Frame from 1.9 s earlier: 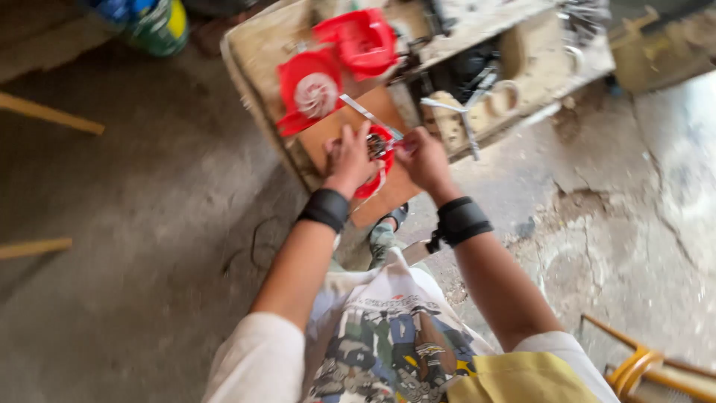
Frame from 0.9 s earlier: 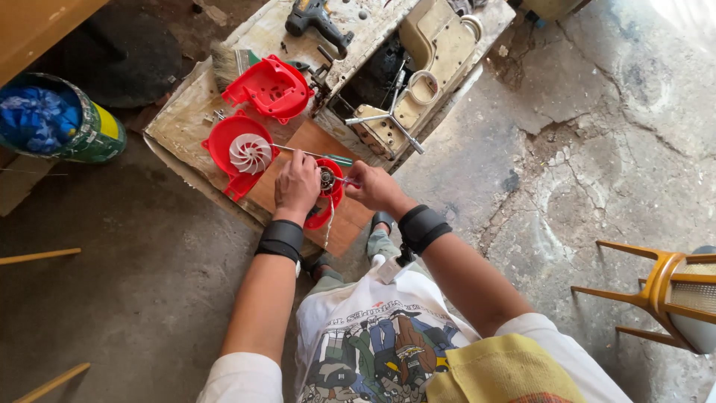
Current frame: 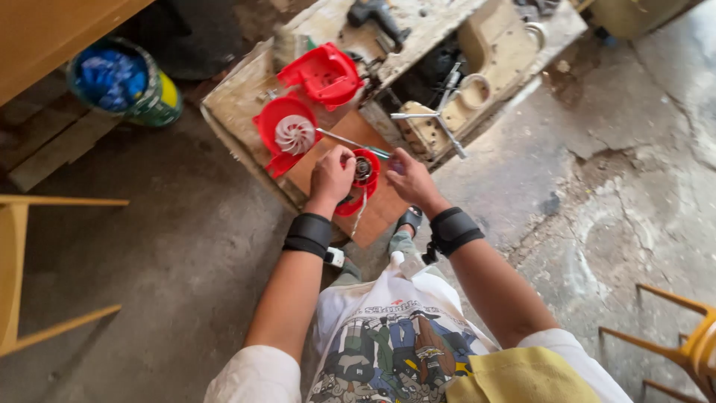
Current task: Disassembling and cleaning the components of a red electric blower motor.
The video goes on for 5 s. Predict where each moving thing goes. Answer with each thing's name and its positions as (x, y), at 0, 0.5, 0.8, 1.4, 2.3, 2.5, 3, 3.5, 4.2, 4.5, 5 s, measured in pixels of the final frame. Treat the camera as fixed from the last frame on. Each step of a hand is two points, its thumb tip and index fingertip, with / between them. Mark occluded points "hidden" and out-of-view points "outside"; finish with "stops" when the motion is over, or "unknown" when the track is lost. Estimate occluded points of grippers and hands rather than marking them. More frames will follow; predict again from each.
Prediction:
small purple-handled screwdriver: (393, 165) (394, 161) (395, 158) (397, 153) (404, 147) (413, 131) (426, 120) (392, 128) (360, 139) (364, 135) (348, 136)
small metal screw: hidden hidden hidden hidden (389, 149) (389, 148) (400, 133) (369, 131) (323, 127) (317, 129) hidden
left hand: (353, 157)/(350, 156) (347, 167)/(340, 168) (345, 173)/(337, 175) (342, 157)/(345, 152) (377, 150)/(382, 156) (377, 144)/(375, 144) (402, 138)/(397, 133) (368, 131)/(365, 132) (331, 139)/(332, 145) (327, 142)/(330, 144) (320, 140)/(321, 141)
right hand: (388, 172)/(391, 164) (375, 170)/(382, 161) (370, 162)/(378, 160) (389, 160)/(384, 154) (394, 156)/(392, 149) (398, 137)/(398, 135) (410, 135)/(408, 134) (374, 138)/(373, 127) (345, 142)/(350, 137) (347, 139)/(351, 136) (333, 144)/(337, 140)

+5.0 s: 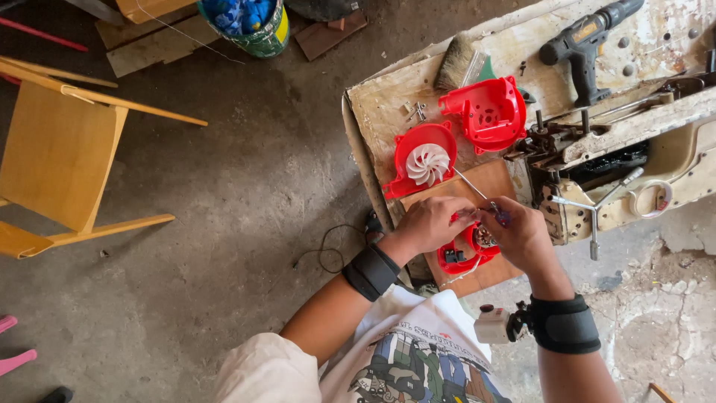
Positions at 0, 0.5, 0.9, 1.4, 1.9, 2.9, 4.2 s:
red motor housing with rotor: (468, 246) (468, 246) (468, 246) (468, 246) (508, 244) (501, 245) (474, 244)
small purple-handled screwdriver: (500, 215) (525, 224) (562, 260) (578, 266) hidden hidden (544, 303)
metal stator ring with wires: (484, 236) (484, 236) (484, 236) (484, 236) (518, 234) (528, 246) (509, 297)
left hand: (477, 217)/(473, 210) (423, 156)/(419, 154) (394, 117)/(392, 116) (367, 137)/(364, 128) (496, 257)/(511, 207) (493, 250)/(507, 207) (485, 313)/(480, 289)
right hand: (481, 216)/(484, 208) (508, 221)/(507, 215) (544, 248)/(541, 243) (563, 255)/(556, 254) (503, 244)/(528, 231) (513, 250)/(539, 248) (521, 322)/(522, 293)

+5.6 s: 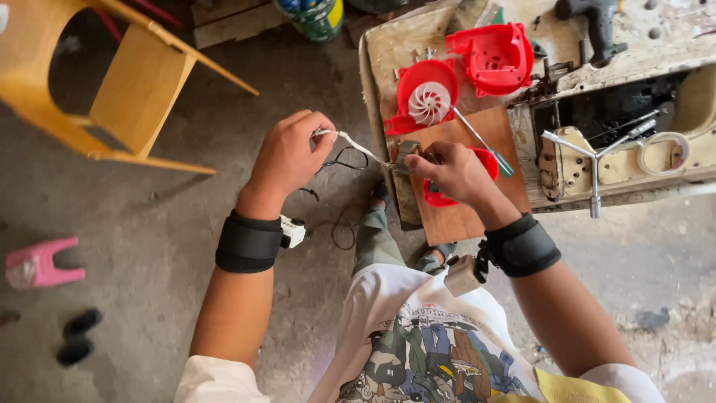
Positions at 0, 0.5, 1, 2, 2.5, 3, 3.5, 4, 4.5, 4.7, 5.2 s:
small purple-handled screwdriver: hidden hidden hidden (461, 154) (517, 220) (515, 227) (514, 205) (519, 207) (516, 211) (513, 217) hidden
metal stator ring with wires: (407, 158) (384, 43) (382, 55) (390, 53) stops
left hand: (332, 132)/(328, 132) (330, 67)/(329, 64) (347, 86)/(349, 79) (369, 89)/(366, 82) (373, 83)/(367, 63) (335, 114)/(333, 107) (296, 232)/(295, 234) (286, 286)/(285, 285) (274, 283)/(273, 282) (276, 261)/(275, 258) (393, 163)/(395, 156)
right hand: (412, 156)/(431, 168) (371, 43)/(402, 56) (367, 57)/(391, 52) (438, 145)/(449, 149) (496, 210)/(507, 210) (496, 217)/(505, 218) (493, 201)/(498, 198) (501, 212)/(502, 207) (496, 212)/(498, 205) (493, 216)/(496, 210) (484, 194)/(496, 188)

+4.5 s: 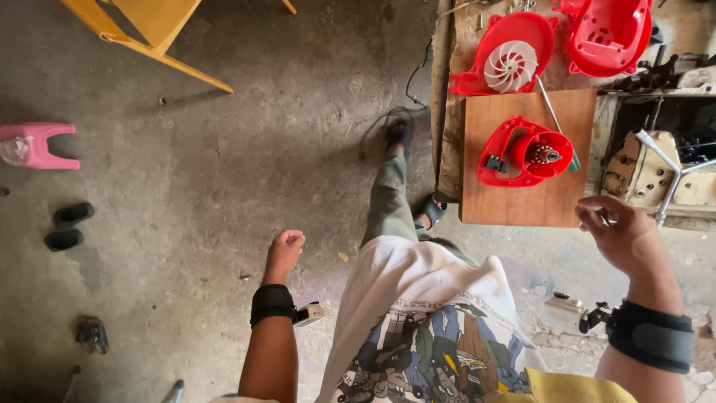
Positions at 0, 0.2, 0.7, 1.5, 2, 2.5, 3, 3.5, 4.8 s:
red motor housing with rotor: (524, 152) (524, 152) (539, 170) (504, 144) (525, 75) (512, 75) (520, 56) (519, 51) (530, 33)
left hand: (302, 237)/(300, 235) (309, 214)/(307, 211) (473, 134)/(476, 127) (486, 132)/(487, 130) (499, 66)/(501, 59) (488, 64)/(489, 57) (493, 55)/(491, 54) (491, 63)/(486, 65) (505, 46)/(499, 59)
right hand: (581, 213)/(582, 205) (576, 217)/(579, 211) (564, 190)/(576, 186) (531, 224)/(542, 214) (546, 281)/(554, 275) (534, 289)/(543, 285) (536, 286)/(542, 282) (534, 288)/(540, 284) (535, 293)/(538, 288)

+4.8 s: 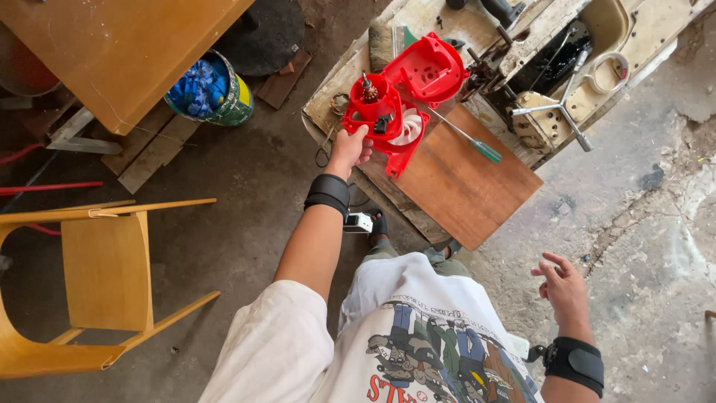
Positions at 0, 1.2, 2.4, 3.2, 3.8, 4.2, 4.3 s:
red motor housing with rotor: (373, 109) (371, 107) (427, 165) (442, 190) (444, 187) (458, 185) (471, 186)
left hand: (365, 126)/(368, 133) (362, 124)/(367, 133) (394, 162)/(390, 141) (425, 175)/(420, 161) (462, 218)/(425, 156) (471, 214)/(456, 160) (485, 217)/(467, 162)
right hand: (543, 263)/(543, 255) (540, 262)/(540, 255) (539, 243)/(539, 233) (534, 191)/(529, 180) (472, 178)/(465, 175) (481, 183)/(479, 185) (499, 182)/(493, 184)

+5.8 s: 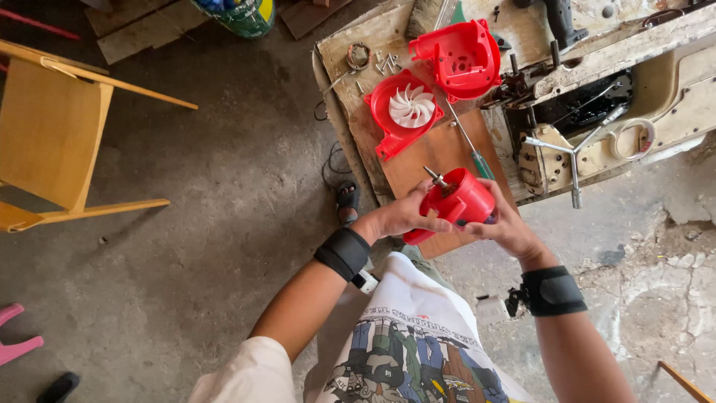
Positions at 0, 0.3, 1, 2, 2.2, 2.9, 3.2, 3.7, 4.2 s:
red motor housing with rotor: (452, 205) (413, 190) (417, 186) (444, 205) (449, 209) (470, 192) stops
small purple-handled screwdriver: hidden hidden hidden hidden hidden hidden (502, 175) (468, 143) (476, 143)
left hand: (448, 230)/(448, 182) (418, 229)/(410, 164) (408, 218)/(420, 166) (422, 228)/(429, 176) (421, 229)/(422, 181) (419, 221)/(413, 190) (407, 225)/(396, 198) (385, 252)/(368, 234) (397, 168)/(388, 147)
right hand: (467, 230)/(471, 181) (466, 162)/(464, 151) (448, 140)/(451, 138) (514, 253)/(520, 259) (651, 253)/outside (555, 213)/(557, 198) (499, 185)/(497, 170) (471, 149)/(463, 138) (517, 162)/(520, 140)

